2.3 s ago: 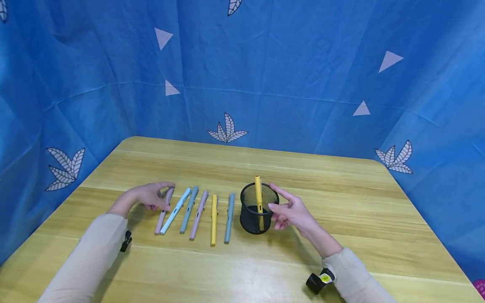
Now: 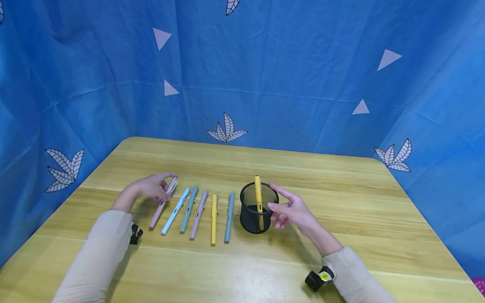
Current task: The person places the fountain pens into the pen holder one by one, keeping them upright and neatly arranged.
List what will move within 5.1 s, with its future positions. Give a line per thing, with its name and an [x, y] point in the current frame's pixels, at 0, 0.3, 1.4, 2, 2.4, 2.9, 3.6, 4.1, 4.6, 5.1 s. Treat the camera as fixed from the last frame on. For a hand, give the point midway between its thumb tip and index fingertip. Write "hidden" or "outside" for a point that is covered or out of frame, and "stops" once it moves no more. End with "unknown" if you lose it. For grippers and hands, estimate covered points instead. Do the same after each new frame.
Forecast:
pale pink fountain pen: [164, 203] [168, 200] [184, 193] [193, 189] [200, 187] [208, 185] [216, 183] [224, 180] [230, 174] [239, 169]
left hand: [177, 186] [181, 183] [196, 177] [208, 173] [214, 171] [222, 170] [230, 167] [236, 161] [240, 156] [246, 149]

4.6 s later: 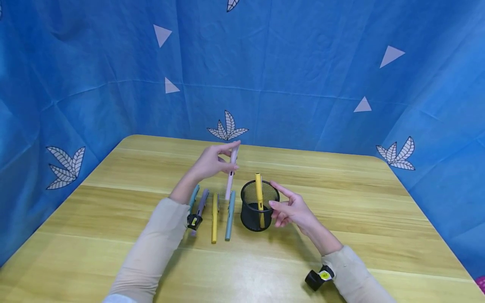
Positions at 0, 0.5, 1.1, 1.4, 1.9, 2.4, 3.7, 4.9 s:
pale pink fountain pen: [231, 173] [239, 167] [248, 163] [253, 163] [258, 165] [260, 169] [260, 187] [253, 200]
left hand: [241, 154] [247, 147] [254, 143] [259, 144] [264, 148] [267, 153] [270, 172] [261, 179]

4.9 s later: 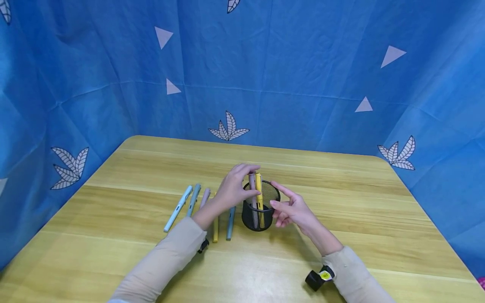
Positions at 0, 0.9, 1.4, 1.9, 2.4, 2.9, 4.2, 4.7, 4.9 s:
left hand: [262, 179] [256, 173] [248, 174] [239, 173] [231, 172] [223, 170] [202, 174] [197, 180] [195, 183]

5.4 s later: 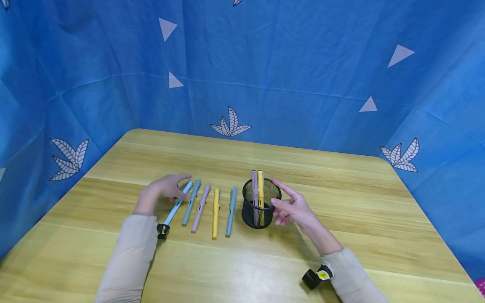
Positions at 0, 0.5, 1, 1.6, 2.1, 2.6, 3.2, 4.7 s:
light blue fountain pen: [177, 205] [181, 206] [180, 207] [180, 204] [182, 200] [187, 194] [200, 188] [228, 170]
left hand: [192, 186] [193, 190] [190, 192] [191, 188] [192, 185] [197, 180] [209, 175] [233, 155]

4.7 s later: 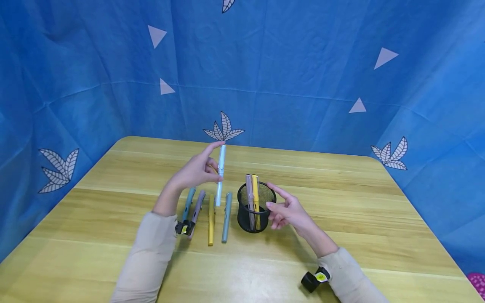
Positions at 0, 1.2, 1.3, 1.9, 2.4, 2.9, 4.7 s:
light blue fountain pen: [221, 175] [233, 164] [235, 164] [239, 169] [241, 177] [244, 184] [249, 200]
left hand: [226, 159] [236, 149] [237, 148] [241, 152] [244, 159] [248, 168] [249, 179]

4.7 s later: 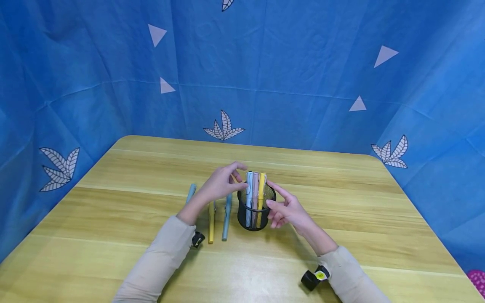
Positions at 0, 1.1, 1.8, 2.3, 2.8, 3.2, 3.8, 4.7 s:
left hand: [249, 177] [239, 181] [233, 182] [227, 183] [222, 183] [219, 183] [207, 182] [195, 188]

